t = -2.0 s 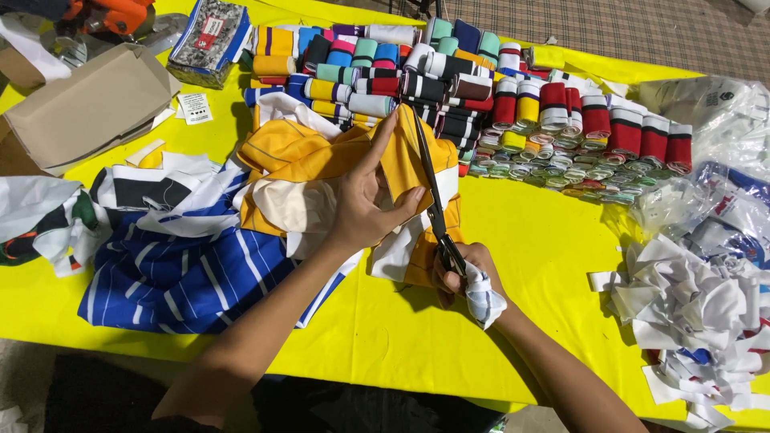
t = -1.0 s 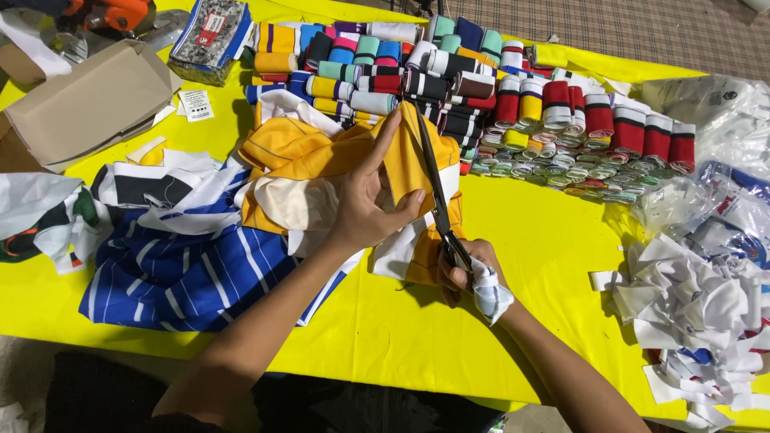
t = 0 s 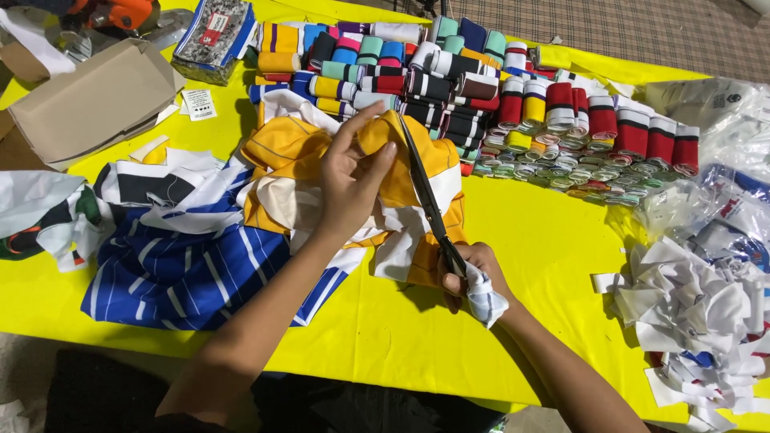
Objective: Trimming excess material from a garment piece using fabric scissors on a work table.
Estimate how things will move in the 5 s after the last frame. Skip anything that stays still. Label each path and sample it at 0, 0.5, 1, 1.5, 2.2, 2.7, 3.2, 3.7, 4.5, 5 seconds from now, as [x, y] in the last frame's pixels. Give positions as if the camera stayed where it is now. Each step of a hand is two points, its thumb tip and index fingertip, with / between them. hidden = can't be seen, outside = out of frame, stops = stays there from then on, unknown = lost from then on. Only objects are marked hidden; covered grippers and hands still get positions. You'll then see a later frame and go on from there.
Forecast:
left hand: [393, 150]/[377, 101] [410, 168]/[383, 95] [417, 182]/[392, 104] [417, 185]/[391, 106] [419, 190]/[395, 107] [418, 191]/[393, 106] [416, 189]/[393, 105] [399, 152]/[377, 104] [409, 173]/[385, 102] [421, 183]/[390, 104]

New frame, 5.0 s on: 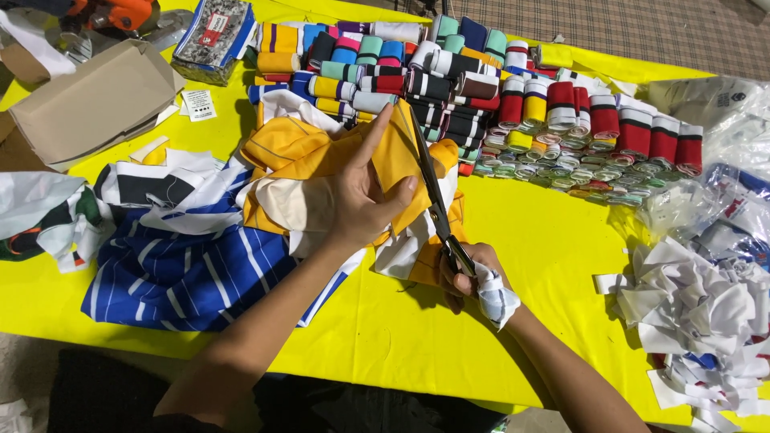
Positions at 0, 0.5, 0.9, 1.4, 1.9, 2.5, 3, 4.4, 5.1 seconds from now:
left hand: [420, 184]/[388, 105] [417, 183]/[385, 105] [415, 185]/[383, 105] [414, 185]/[381, 102] [417, 191]/[384, 109] [418, 194]/[387, 113] [422, 201]/[392, 117] [415, 178]/[386, 106] [417, 182]/[382, 103]
right hand: [438, 276]/[443, 279] [447, 276]/[447, 285] [446, 279]/[448, 289] [444, 275]/[443, 281] [453, 281]/[456, 291] [433, 270]/[441, 277] [437, 271]/[441, 274] [436, 276]/[442, 277] [446, 270]/[448, 278]

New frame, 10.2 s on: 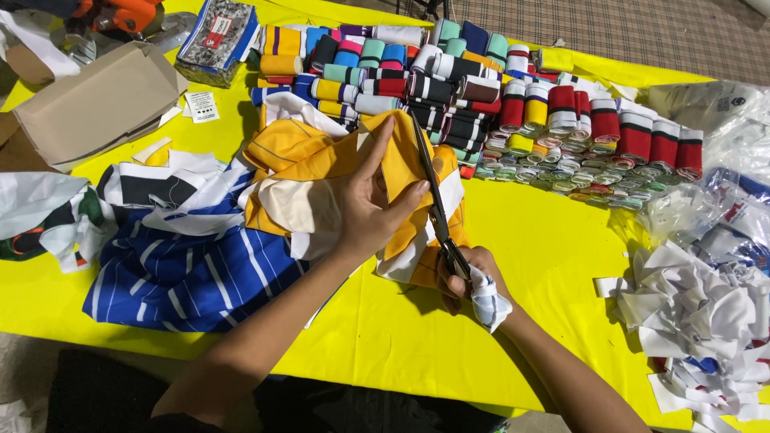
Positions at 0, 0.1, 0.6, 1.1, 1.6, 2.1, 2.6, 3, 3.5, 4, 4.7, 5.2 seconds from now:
left hand: [420, 187]/[384, 116] [420, 186]/[384, 116] [423, 189]/[388, 119] [429, 189]/[395, 120] [398, 155]/[359, 98] [409, 168]/[383, 109] [405, 169]/[372, 110] [408, 174]/[372, 111] [410, 175]/[372, 110] [411, 175]/[370, 107] [411, 177]/[373, 109] [415, 183]/[375, 111]

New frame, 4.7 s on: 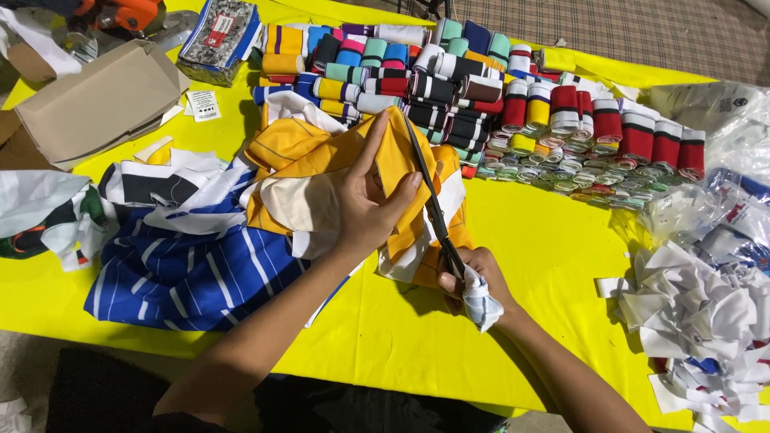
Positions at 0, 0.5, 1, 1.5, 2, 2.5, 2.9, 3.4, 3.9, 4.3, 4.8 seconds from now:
left hand: [413, 176]/[375, 108] [417, 182]/[377, 110] [421, 181]/[384, 108] [399, 156]/[354, 100] [391, 150]/[359, 91] [391, 157]/[384, 111] [384, 156]/[398, 133] [402, 168]/[386, 114] [405, 173]/[378, 112] [413, 172]/[387, 116] [412, 177]/[384, 116]

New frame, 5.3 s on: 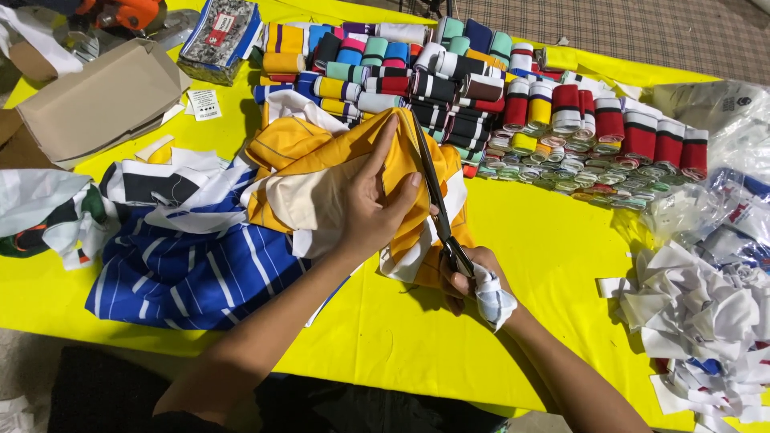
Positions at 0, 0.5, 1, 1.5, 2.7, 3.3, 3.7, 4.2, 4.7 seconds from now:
left hand: [408, 177]/[383, 115] [412, 179]/[387, 115] [415, 180]/[388, 114] [421, 186]/[394, 118] [424, 195]/[402, 124] [397, 158]/[368, 109] [417, 174]/[388, 108] [419, 177]/[384, 105] [417, 176]/[381, 110]

